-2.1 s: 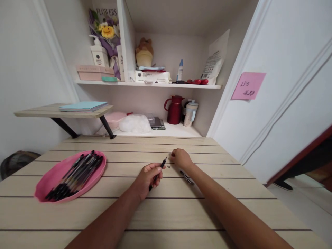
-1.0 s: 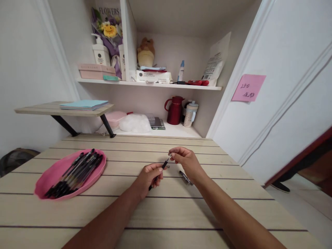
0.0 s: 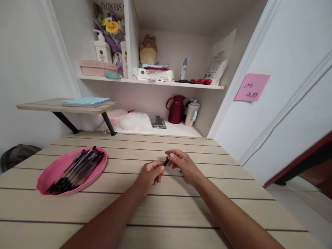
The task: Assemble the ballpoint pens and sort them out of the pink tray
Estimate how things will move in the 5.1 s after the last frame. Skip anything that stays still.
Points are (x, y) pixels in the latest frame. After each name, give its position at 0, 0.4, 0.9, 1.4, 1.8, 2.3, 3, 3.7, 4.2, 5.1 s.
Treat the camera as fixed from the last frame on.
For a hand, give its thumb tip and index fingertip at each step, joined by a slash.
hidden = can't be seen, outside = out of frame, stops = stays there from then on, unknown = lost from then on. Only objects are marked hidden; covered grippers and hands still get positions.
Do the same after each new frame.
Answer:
black ballpoint pen: (161, 169) (162, 169) (163, 171) (163, 172) (159, 170) (155, 168) (153, 169) (154, 167) (155, 170) (155, 171)
clear pen cap with black clip: (187, 177) (187, 177) (187, 177) (187, 177) (187, 177) (187, 177) (187, 177) (187, 177) (187, 177) (172, 177)
left hand: (164, 167)/(166, 165) (164, 168)/(167, 166) (167, 170)/(168, 168) (167, 170)/(169, 168) (162, 165)/(166, 164) (157, 162)/(161, 161) (156, 162)/(154, 163) (156, 160)/(158, 159) (157, 162)/(161, 162) (159, 164)/(161, 162)
right hand: (170, 157)/(167, 156) (171, 158)/(168, 158) (173, 162)/(173, 163) (172, 164)/(173, 165) (178, 153)/(176, 154) (187, 150)/(188, 153) (183, 177)/(185, 177) (189, 171)/(190, 173) (179, 165)/(177, 165) (174, 175)/(176, 176)

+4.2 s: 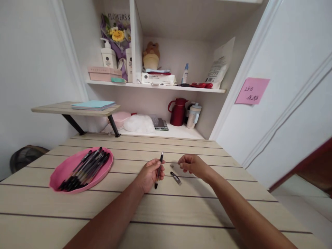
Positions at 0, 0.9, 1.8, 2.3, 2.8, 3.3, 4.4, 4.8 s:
black ballpoint pen: (159, 170) (159, 171) (165, 175) (166, 173) (167, 167) (167, 167) (162, 166) (164, 165)
clear pen cap with black clip: (176, 178) (176, 177) (177, 159) (174, 161) hidden hidden hidden hidden
left hand: (161, 163)/(164, 162) (163, 165)/(165, 163) (170, 172)/(170, 173) (170, 171)/(170, 173) (169, 171)/(167, 158) (168, 171)/(170, 168) (162, 170)/(165, 159) (163, 171)/(166, 159)
right hand: (182, 166)/(180, 166) (177, 176)/(179, 177) (175, 162)/(176, 157) (172, 165)/(172, 157) (170, 165)/(170, 161) (171, 161)/(169, 156) (170, 157)/(170, 158) (170, 158)/(170, 161)

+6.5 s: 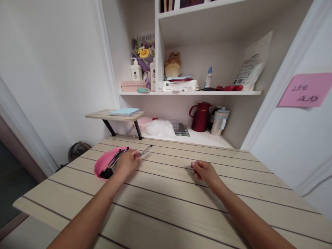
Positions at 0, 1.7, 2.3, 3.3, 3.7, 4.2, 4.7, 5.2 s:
right hand: (191, 164)/(194, 171) (186, 169)/(191, 177) (175, 183)/(179, 190) (206, 159)/(213, 165) (190, 176)/(192, 182) (191, 163)/(191, 167) (207, 150)/(221, 134) (213, 148)/(231, 133)

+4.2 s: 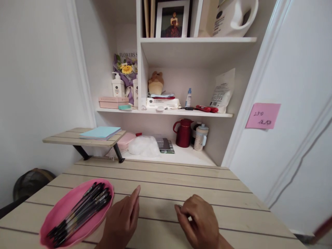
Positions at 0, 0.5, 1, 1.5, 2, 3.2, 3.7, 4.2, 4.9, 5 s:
left hand: (138, 203)/(140, 189) (125, 189)/(124, 172) (129, 188)/(128, 168) (129, 188)/(130, 168) (86, 203)/(85, 207) (165, 223)/(160, 223) (163, 212)/(162, 220) (162, 206)/(164, 214) (168, 205)/(165, 209) (167, 206)/(165, 210)
right hand: (180, 210)/(181, 217) (195, 183)/(207, 167) (201, 183)/(219, 170) (199, 183)/(212, 168) (183, 191)/(183, 178) (185, 173)/(187, 180) (166, 190)/(170, 195) (165, 191)/(165, 196) (167, 191)/(168, 193) (167, 192)/(168, 194)

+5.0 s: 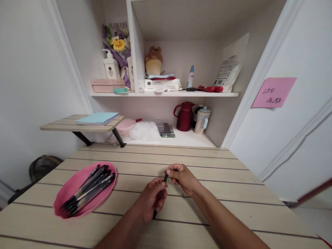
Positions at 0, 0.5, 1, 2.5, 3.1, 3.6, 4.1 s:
black ballpoint pen: (160, 196) (160, 199) (159, 197) (159, 195) (156, 186) (156, 187) (161, 196)
clear pen cap with black clip: hidden hidden hidden (176, 173) (176, 185) (175, 195) (175, 195)
left hand: (166, 183)/(165, 187) (164, 185)/(169, 192) (163, 185)/(166, 190) (165, 192)/(163, 189) (157, 190)/(157, 186) (158, 185)/(157, 181) (152, 181)/(152, 179)
right hand: (166, 171)/(167, 173) (169, 168)/(167, 170) (166, 170)/(169, 168) (168, 177)/(170, 177) (176, 184)/(172, 182) (174, 180)/(173, 181) (176, 179)/(173, 181)

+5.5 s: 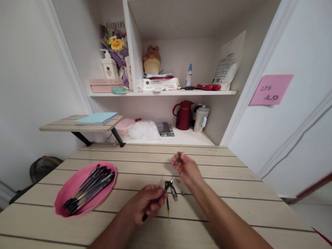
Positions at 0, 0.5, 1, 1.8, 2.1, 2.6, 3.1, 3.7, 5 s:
black ballpoint pen: (158, 199) (156, 194) (156, 191) (157, 194) (157, 197) (153, 200) (151, 197) (158, 190) (149, 193)
thin pen ink refill: hidden hidden hidden hidden (167, 172) (176, 167) (174, 194) (165, 188) (165, 188)
clear pen cap with black clip: (179, 158) (171, 171) (172, 168) (173, 170) (176, 164) (186, 153) (176, 169) (171, 173) (177, 188)
left hand: (165, 189)/(166, 195) (163, 184)/(160, 189) (159, 181)/(163, 187) (161, 180)/(164, 189) (161, 183)/(164, 193) (160, 187)/(161, 194) (158, 184)/(156, 189) (162, 188)/(158, 188) (93, 181)/(93, 183)
right hand: (181, 154)/(179, 156) (162, 168)/(166, 175) (165, 167)/(163, 170) (164, 168)/(163, 171) (169, 164)/(168, 166) (187, 150)/(187, 153) (169, 171)/(170, 175) (164, 175)/(165, 176) (177, 176)/(175, 178)

